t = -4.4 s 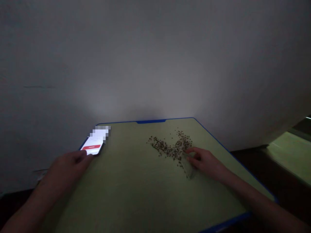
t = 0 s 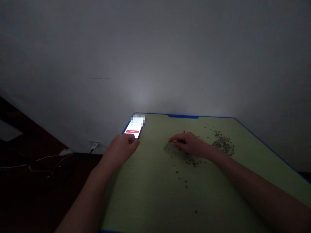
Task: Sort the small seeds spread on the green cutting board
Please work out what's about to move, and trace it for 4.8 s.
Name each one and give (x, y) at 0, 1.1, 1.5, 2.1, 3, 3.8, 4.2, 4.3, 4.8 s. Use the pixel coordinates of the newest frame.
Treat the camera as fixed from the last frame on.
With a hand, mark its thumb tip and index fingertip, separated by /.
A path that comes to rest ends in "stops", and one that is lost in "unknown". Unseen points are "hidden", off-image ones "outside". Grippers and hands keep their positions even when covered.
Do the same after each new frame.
clear plastic scraper: (173, 150) (174, 147) (176, 154) (176, 172) (182, 189) (159, 224) (165, 212) (184, 198) (169, 224)
right hand: (174, 145)/(169, 143) (176, 145)/(171, 144) (178, 148)/(173, 147) (175, 162)/(168, 161) (183, 177)/(177, 172) (159, 214)/(155, 219) (170, 203)/(162, 206) (184, 191)/(177, 190) (175, 216)/(166, 219)

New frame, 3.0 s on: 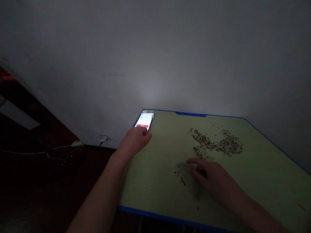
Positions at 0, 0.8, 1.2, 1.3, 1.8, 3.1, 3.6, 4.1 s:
clear plastic scraper: (190, 179) (169, 204) (175, 195) (192, 185) (178, 206) (223, 139) (252, 134) (250, 138)
left hand: (148, 134)/(144, 140) (149, 136)/(144, 141) (149, 136)/(144, 141) (149, 136)/(144, 141) (149, 136)/(144, 141) (148, 131)/(142, 138) (143, 124)/(138, 133) unknown
right hand: (191, 168)/(185, 164) (169, 196)/(166, 200) (179, 188)/(172, 190) (193, 179)/(186, 178) (183, 200)/(175, 202) (226, 133)/(225, 139) (257, 130)/(253, 132) (255, 134)/(250, 134)

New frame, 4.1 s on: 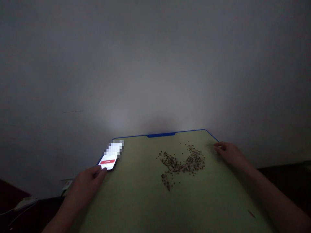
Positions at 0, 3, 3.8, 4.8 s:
clear plastic scraper: (214, 151) (258, 232) (179, 230) (171, 222)
right hand: (215, 147)/(213, 147) (264, 223)/(259, 218) (180, 211)/(176, 205) (171, 208)/(165, 203)

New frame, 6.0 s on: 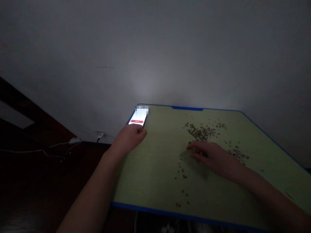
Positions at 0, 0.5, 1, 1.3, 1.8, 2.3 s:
clear plastic scraper: (193, 162) (189, 183) (175, 199) (181, 166) (169, 200) (165, 184)
right hand: (192, 153)/(187, 151) (187, 171)/(180, 172) (177, 189)/(168, 188) (179, 157)/(173, 157) (165, 191)/(159, 191) (163, 179)/(158, 178)

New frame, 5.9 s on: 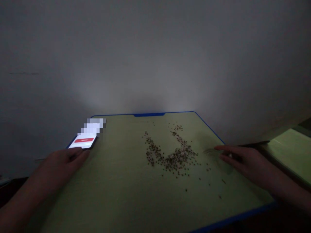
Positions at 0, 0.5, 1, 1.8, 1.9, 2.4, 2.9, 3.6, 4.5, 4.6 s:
clear plastic scraper: (217, 157) (215, 178) (217, 189) (162, 200) (162, 202) (165, 203) (154, 203) (151, 207) outside outside
right hand: (219, 154)/(212, 151) (216, 168)/(208, 162) (220, 182)/(214, 174) (165, 192)/(164, 182) (164, 193)/(162, 182) (167, 195)/(163, 184) (154, 194)/(152, 184) (153, 196)/(149, 187) (122, 225)/(110, 227) (121, 231)/outside

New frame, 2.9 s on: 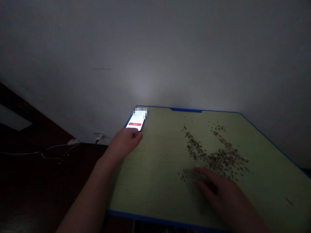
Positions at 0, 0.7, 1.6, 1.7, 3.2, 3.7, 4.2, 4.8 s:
clear plastic scraper: (195, 188) (192, 190) (171, 202) (171, 207) (225, 141) (229, 152) (221, 158) (215, 181)
pile of small brown seeds: (219, 157) (219, 157) (219, 157) (219, 157) (220, 148) (215, 147) (200, 155) (199, 155)
right hand: (197, 180)/(191, 171) (196, 181)/(188, 173) (172, 193)/(161, 191) (171, 197)/(161, 195) (231, 136)/(225, 133) (228, 147)/(224, 144) (217, 147)/(211, 144) (222, 185)/(211, 177)

